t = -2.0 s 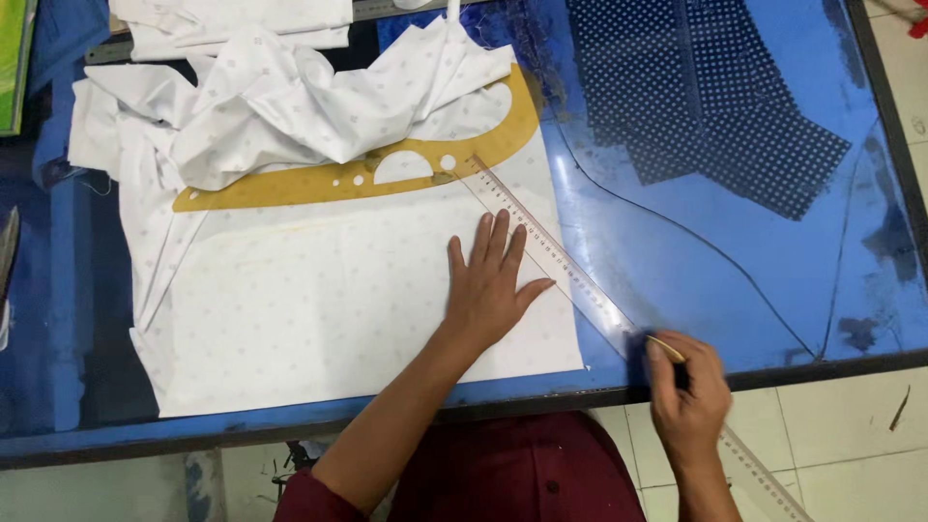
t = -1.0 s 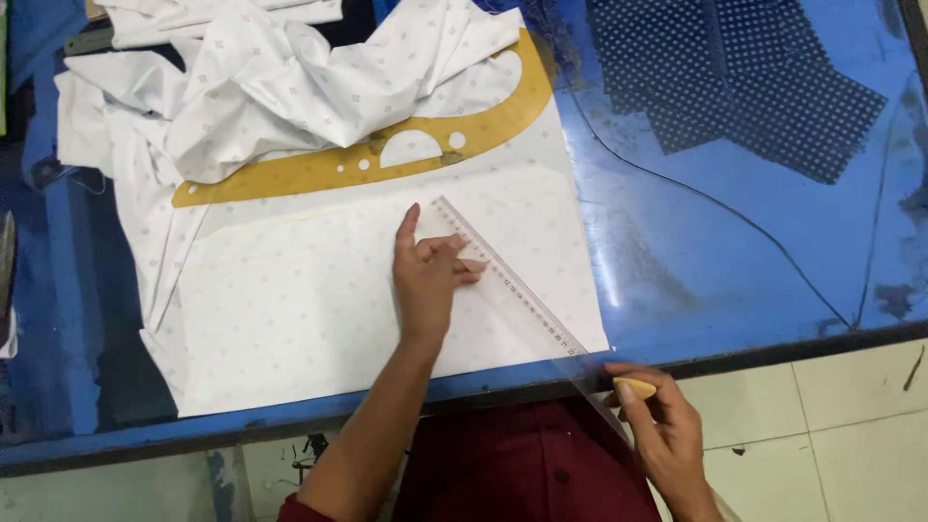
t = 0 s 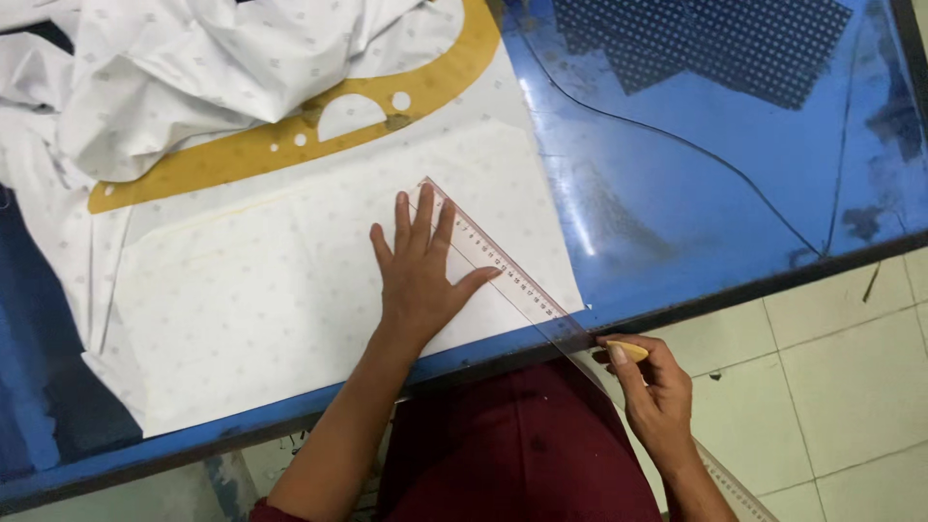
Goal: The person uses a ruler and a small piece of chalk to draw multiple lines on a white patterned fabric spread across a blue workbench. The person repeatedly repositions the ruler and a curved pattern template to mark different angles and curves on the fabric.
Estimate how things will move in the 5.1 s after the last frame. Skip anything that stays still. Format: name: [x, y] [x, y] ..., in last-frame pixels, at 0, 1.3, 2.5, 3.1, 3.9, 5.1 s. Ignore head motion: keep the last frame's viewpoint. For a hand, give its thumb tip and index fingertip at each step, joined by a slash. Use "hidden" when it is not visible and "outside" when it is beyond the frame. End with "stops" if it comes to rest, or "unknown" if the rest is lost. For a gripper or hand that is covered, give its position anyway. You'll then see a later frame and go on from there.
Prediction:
clear plastic straight ruler: [594, 365] [590, 361] [581, 355] [583, 348] stops
yellow tailor's chalk: [628, 351] [622, 347] [568, 358] [570, 354] [570, 353] [564, 253]
right hand: [616, 353]/[608, 341] [613, 349]/[614, 337] [565, 367]/[569, 345] [566, 367]/[573, 345] [568, 363]/[569, 327] [557, 257]/[570, 235]

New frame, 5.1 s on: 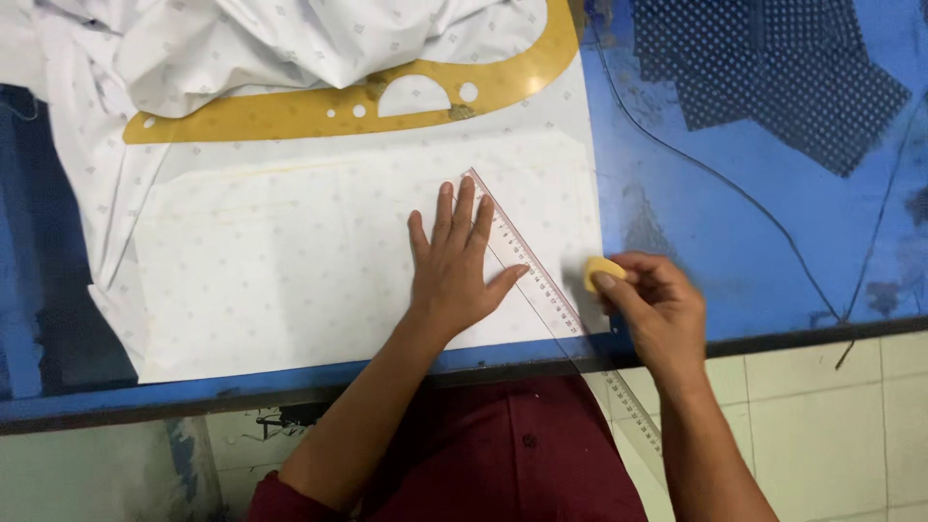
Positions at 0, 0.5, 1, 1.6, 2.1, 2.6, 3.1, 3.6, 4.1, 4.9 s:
clear plastic straight ruler: [602, 380] [602, 380] [602, 380] [602, 380] [602, 380] [602, 380] [602, 380] [586, 357] [587, 363] [380, 250]
yellow tailor's chalk: [603, 273] [491, 156] [476, 155] [593, 326] [527, 189] [476, 161] [474, 156] [584, 266] [679, 360] [489, 223]
left hand: [525, 271]/[486, 201] [524, 268]/[484, 197] [521, 267]/[482, 199] [520, 269]/[480, 198] [522, 268]/[483, 200] [517, 266]/[480, 207] [517, 266]/[478, 199] [508, 275]/[466, 209] [510, 277]/[465, 207] [349, 278]/[339, 243]
right hand: [597, 275]/[613, 256] [497, 163]/[499, 144] [478, 154]/[481, 137] [598, 339]/[591, 323] [523, 198]/[532, 186] [476, 164]/[480, 161] [477, 155]/[466, 152] [480, 162]/[463, 165] [675, 359]/[669, 359] [485, 227]/[484, 210]

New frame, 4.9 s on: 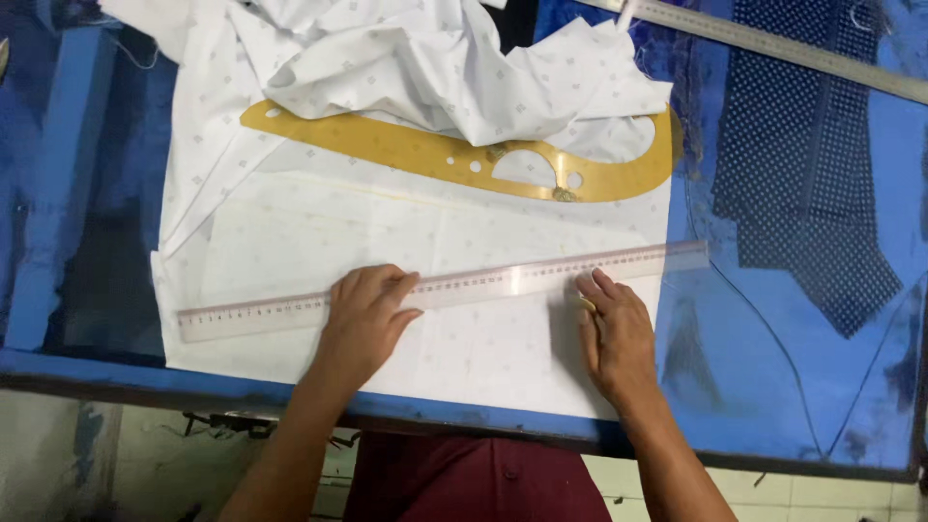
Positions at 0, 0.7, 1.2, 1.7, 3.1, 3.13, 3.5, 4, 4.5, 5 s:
clear plastic straight ruler: [450, 290] [456, 278] [459, 276] [463, 273] [463, 273] [463, 273] [474, 300] [417, 286] [414, 255] [404, 243]
yellow tailor's chalk: [586, 303] [573, 293] [573, 294] [539, 250] [658, 217] [662, 223] [623, 266] [597, 307] [586, 254] [497, 245]
left hand: [420, 311]/[419, 275] [405, 299]/[415, 282] [435, 310]/[436, 283] [533, 335]/[510, 279] [475, 298]/[464, 262] [460, 288]/[446, 254] [457, 315]/[445, 306] [423, 318]/[410, 311] [396, 246]/[371, 247] [393, 239]/[373, 242]
right hand: [581, 306]/[585, 290] [571, 298]/[572, 282] [570, 300]/[571, 282] [531, 258]/[531, 245] [661, 227]/[660, 198] [670, 229]/[672, 195] [616, 266]/[618, 259] [609, 305]/[601, 303] [591, 258]/[588, 241] [506, 247]/[498, 236]

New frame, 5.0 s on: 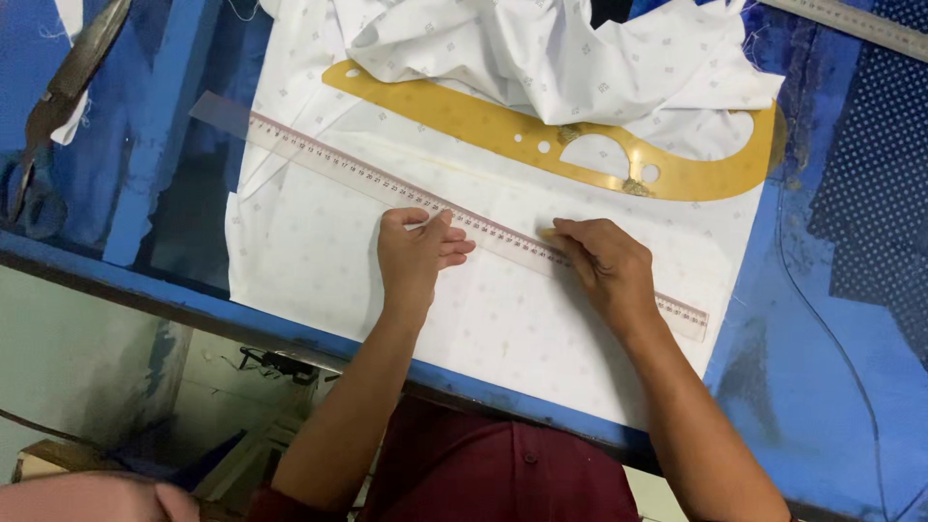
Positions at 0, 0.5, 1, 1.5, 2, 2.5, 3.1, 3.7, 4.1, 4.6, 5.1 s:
clear plastic straight ruler: [457, 220] [456, 222] [462, 235] [474, 260] [839, 256] [664, 378] [555, 438] [561, 454] [564, 453] stops
yellow tailor's chalk: [551, 233] [621, 257] [701, 284] [618, 357] [868, 366] [713, 423] [581, 506] [608, 505] [657, 332] [624, 424] [595, 503]
left hand: [446, 213]/[427, 214] [447, 212]/[427, 214] [438, 223]/[418, 227] [474, 267]/[469, 264] [548, 288]/[535, 227] [588, 132]/[587, 126] [603, 295]/[616, 229] [601, 307]/[611, 275] [596, 353]/[599, 309] [596, 353]/[606, 312] [586, 345]/[597, 332]
right hand: [560, 237]/[553, 225] [525, 231]/[514, 225] [695, 291]/[710, 268] [634, 363]/[623, 356] [880, 368]/[869, 373] [724, 431]/[710, 427] [584, 512]/[580, 500] [609, 519]/[605, 503] [653, 336]/[655, 326] [647, 320]/[636, 314] [596, 505]/[589, 497]

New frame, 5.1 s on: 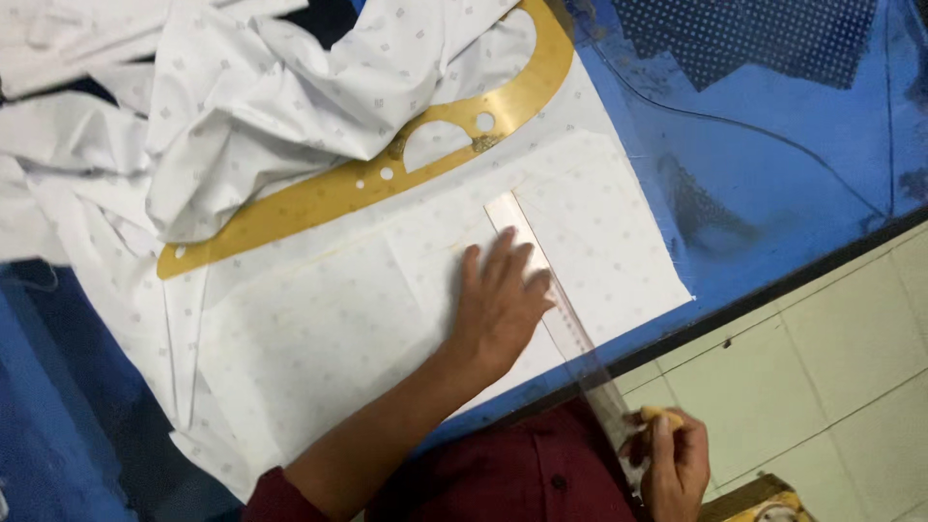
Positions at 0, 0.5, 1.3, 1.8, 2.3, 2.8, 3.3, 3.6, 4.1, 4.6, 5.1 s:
clear plastic straight ruler: [602, 394] [545, 307] [538, 281] [536, 283] [540, 277] [540, 277] [630, 157] [676, 109] [693, 90] [708, 94] [720, 90]
yellow tailor's chalk: [661, 416] [656, 275] [642, 274] [645, 274] [555, 245] [659, 184] [687, 129] [722, 102] [737, 96] [703, 131] [731, 124]
yellow curved pattern template: [392, 168] [392, 168] [392, 168] [392, 168] [392, 168] [392, 168] [392, 168] [392, 168] [392, 168] [410, 160] [419, 159]
left hand: [550, 303]/[548, 286] [499, 347]/[480, 313] [467, 333]/[469, 312] [468, 333]/[468, 316] [593, 308]/[561, 278] [546, 290]/[518, 270] [513, 213]/[503, 174] [550, 273]/[493, 226] [473, 205]/[455, 188] [468, 173]/[432, 128] [475, 174]/[441, 117]
right hand: [663, 418]/[653, 415] [643, 276]/[645, 273] [638, 281]/[642, 277] [641, 280]/[645, 278] [562, 254]/[554, 245] [661, 198]/[657, 189] [708, 137]/[700, 139] [744, 108]/[734, 110] [759, 99]/[756, 100] [714, 135]/[725, 128] [742, 124]/[751, 130]

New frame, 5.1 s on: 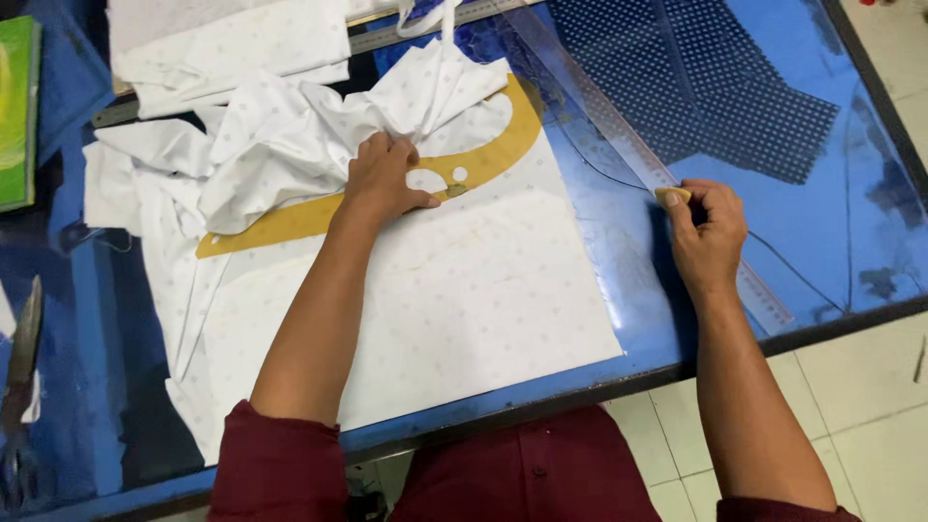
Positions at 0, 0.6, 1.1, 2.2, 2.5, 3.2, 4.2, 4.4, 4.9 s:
yellow curved pattern template: [394, 188] [403, 185] [500, 52] [668, 286] [669, 275] [674, 266] [678, 258] stops
left hand: [434, 205]/[415, 159] [419, 172]/[419, 154] [442, 53]/[437, 14] [443, 210]/[490, 197] [461, 213]/[488, 195] [469, 216]/[486, 200] [488, 227]/[483, 218] [488, 226]/[482, 218] [484, 220]/[482, 219]
right hand: [667, 193]/[676, 199] [671, 194]/[683, 197] [684, 203]/[637, 205] [695, 291]/[693, 294] [695, 278]/[689, 286] [702, 269]/[698, 280] [699, 273]/[717, 279] [697, 267]/[725, 281] [693, 264]/[744, 281]

